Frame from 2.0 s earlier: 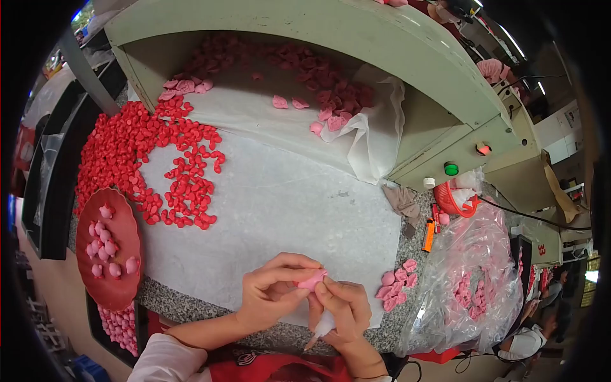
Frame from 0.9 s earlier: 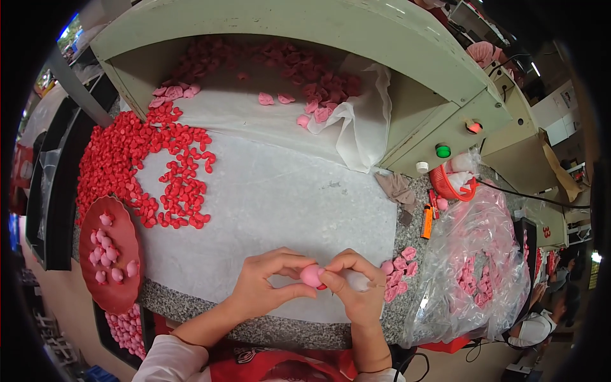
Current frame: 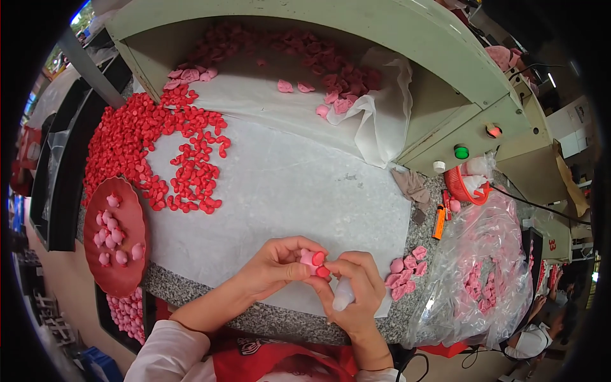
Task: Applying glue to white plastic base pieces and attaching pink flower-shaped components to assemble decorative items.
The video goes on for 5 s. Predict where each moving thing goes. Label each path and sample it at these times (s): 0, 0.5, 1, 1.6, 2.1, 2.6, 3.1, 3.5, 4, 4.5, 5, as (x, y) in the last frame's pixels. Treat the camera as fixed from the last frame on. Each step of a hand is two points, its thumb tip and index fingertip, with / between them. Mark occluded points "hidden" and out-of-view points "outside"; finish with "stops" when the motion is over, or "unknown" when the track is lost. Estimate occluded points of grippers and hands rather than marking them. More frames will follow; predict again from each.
small white glue bottle: (343, 295) (359, 279) (352, 272) (346, 275) (346, 279) (349, 284) (337, 292) (334, 291) (326, 291) (326, 286) (324, 279)
pink toy figure with red feet: (314, 263) (314, 265) (319, 282) (317, 282) (316, 283) (315, 291) (307, 263) (308, 259) (299, 250) (302, 246) (303, 241)
left hand: (306, 266)/(321, 252) (300, 269)/(320, 257) (308, 280)/(333, 267) (309, 282)/(328, 273) (311, 288)/(329, 275) (309, 309)/(325, 291) (297, 267)/(312, 254) (303, 265)/(316, 255) (285, 252)/(298, 247) (285, 246)/(303, 243) (286, 233)/(308, 239)
right hand: (313, 274)/(330, 265) (323, 278)/(337, 256) (323, 288)/(313, 256) (322, 288)/(315, 272) (323, 296)/(312, 259) (324, 296)/(322, 259) (301, 277)/(323, 267) (306, 271)/(322, 263) (307, 268)/(317, 263) (309, 263)/(317, 259) (303, 255)/(315, 251)

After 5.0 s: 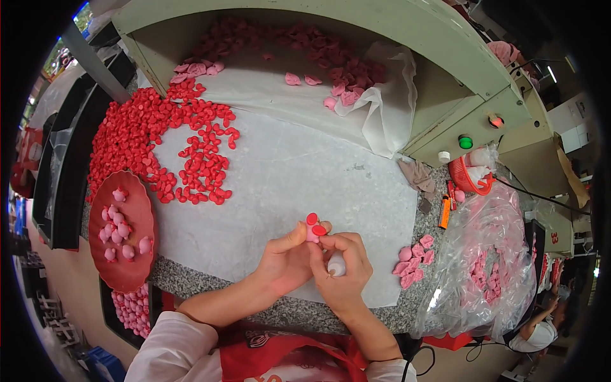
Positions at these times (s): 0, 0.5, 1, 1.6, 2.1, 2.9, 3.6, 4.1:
small white glue bottle: (336, 265) (330, 271) (342, 278) (344, 283) (342, 280) (350, 272) (367, 259) (364, 252)
pink toy figure with red feet: (314, 228) (318, 232) (318, 249) (318, 250) (318, 247) (321, 243) stops
left hand: (298, 221)/(319, 226) (301, 223)/(317, 230) (311, 252)/(324, 241) (312, 259)/(329, 240) (315, 253)/(329, 241) (322, 249)/(332, 231) (333, 261)/(327, 234) (331, 255)/(324, 231)
right hand: (314, 243)/(326, 238) (314, 246)/(323, 244) (318, 258)/(336, 250) (321, 258)/(337, 251) (323, 256)/(335, 250) (330, 250)/(334, 239) (338, 250)/(335, 239) (338, 244)/(336, 236)

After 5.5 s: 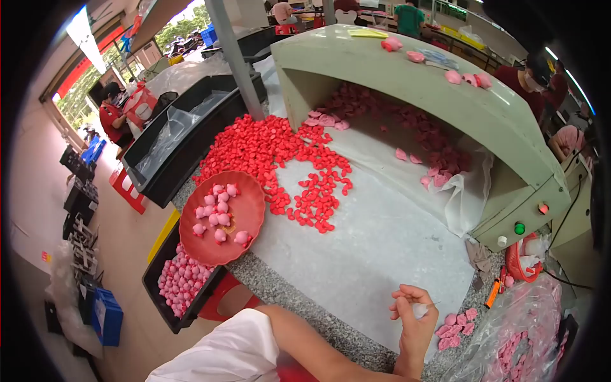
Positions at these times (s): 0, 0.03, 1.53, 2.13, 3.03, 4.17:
small white glue bottle: (419, 310) (419, 311) (471, 296) (375, 231) (444, 291) (409, 295)
pink plastic half shell: hidden hidden (391, 273) (287, 173) (403, 263) (395, 274)
red plastic feet piece: hidden hidden hidden hidden (430, 279) (401, 284)
left hand: outside outside (382, 268)/(398, 255) (279, 178)/(282, 158) (393, 263)/(407, 247) (397, 278)/(397, 274)
right hand: (399, 298)/(402, 287) (400, 298)/(402, 288) (457, 298)/(464, 301) (369, 228)/(372, 223) (420, 282)/(427, 270) (388, 286)/(401, 283)

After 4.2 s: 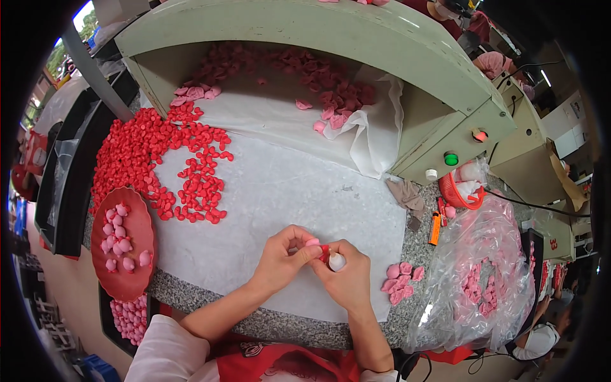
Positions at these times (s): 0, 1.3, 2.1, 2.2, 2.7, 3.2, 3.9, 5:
small white glue bottle: (337, 262) (339, 258) (341, 259) (330, 266) (377, 264) (346, 304) stops
red plastic feet piece: (324, 252) (325, 251) (327, 248) (318, 253) (307, 249) (310, 254) (310, 255) (312, 259)
left hand: (316, 249)/(314, 244) (313, 247)/(318, 239) (314, 245)/(318, 232) (304, 240)/(316, 229) (287, 233)/(311, 222) (294, 239)/(315, 228) (294, 239)/(315, 229) (296, 243)/(319, 235)
right hand: (310, 258)/(324, 251) (312, 258)/(325, 250) (323, 252)/(332, 243) (320, 257)/(328, 244) (360, 272)/(376, 248) (330, 297)/(346, 281) (326, 294)/(341, 280) (329, 291)/(344, 276)

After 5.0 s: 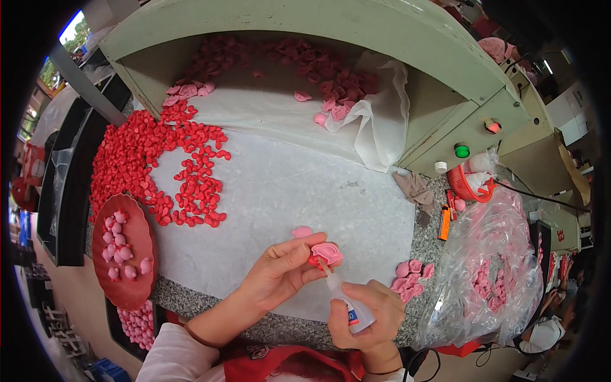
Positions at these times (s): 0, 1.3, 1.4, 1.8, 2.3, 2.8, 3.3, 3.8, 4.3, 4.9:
small white glue bottle: (352, 308) (351, 308) (353, 308) (354, 304) (360, 302) (363, 301) (367, 300) (365, 301) (362, 301) (356, 303)
pink plastic half shell: (327, 252) (328, 253) (328, 252) (326, 252) (326, 249) (321, 247) (317, 243) stops
left hand: (300, 245)/(325, 235) (301, 247)/(325, 236) (301, 246)/(325, 236) (301, 245)/(322, 234) (300, 247)/(319, 233) (298, 243)/(316, 228) (292, 240)/(309, 225) stops
right hand: (336, 297)/(352, 283) (335, 299)/(351, 285) (335, 299)/(352, 285) (337, 295)/(355, 281) (341, 293)/(360, 280) (347, 289)/(364, 278) (351, 288)/(369, 278) unknown

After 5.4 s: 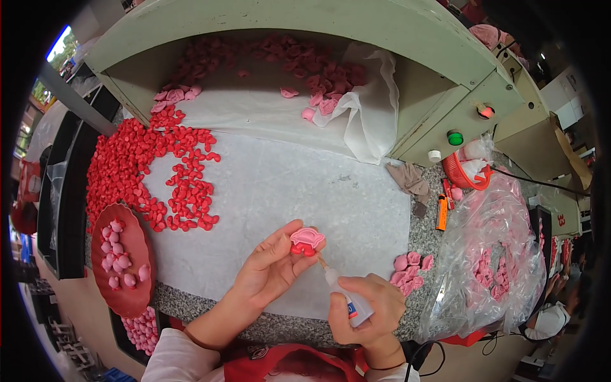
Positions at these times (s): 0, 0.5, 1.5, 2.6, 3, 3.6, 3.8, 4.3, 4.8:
small white glue bottle: (351, 302) (345, 305) (396, 251) (354, 236) (362, 241) (366, 253) (336, 286) (340, 290) (339, 300)
pink plastic half shell: (307, 237) (308, 237) (243, 195) (278, 213) (287, 218) (300, 227) (308, 234) (313, 245) (320, 249)
red plastic feet piece: (303, 249) (303, 249) (243, 207) (277, 225) (284, 230) (295, 239) (301, 245) (302, 259) (303, 265)
pink plastic half shell: (294, 230) (294, 230) (294, 230) (335, 227) (334, 234) (336, 232) (305, 253) (314, 256) (315, 260)
left hand: (285, 237)/(298, 219) (286, 236)/(299, 220) (223, 201)/(237, 183) (255, 215)/(272, 197) unknown
right hand: (336, 293)/(349, 279) (330, 296)/(342, 283) (397, 251)/(397, 239) (332, 234)/(335, 223) (336, 234)/(342, 230) (337, 245)/(343, 224) (312, 260)/(318, 243) (314, 264)/(325, 251) (318, 268)/(327, 258)

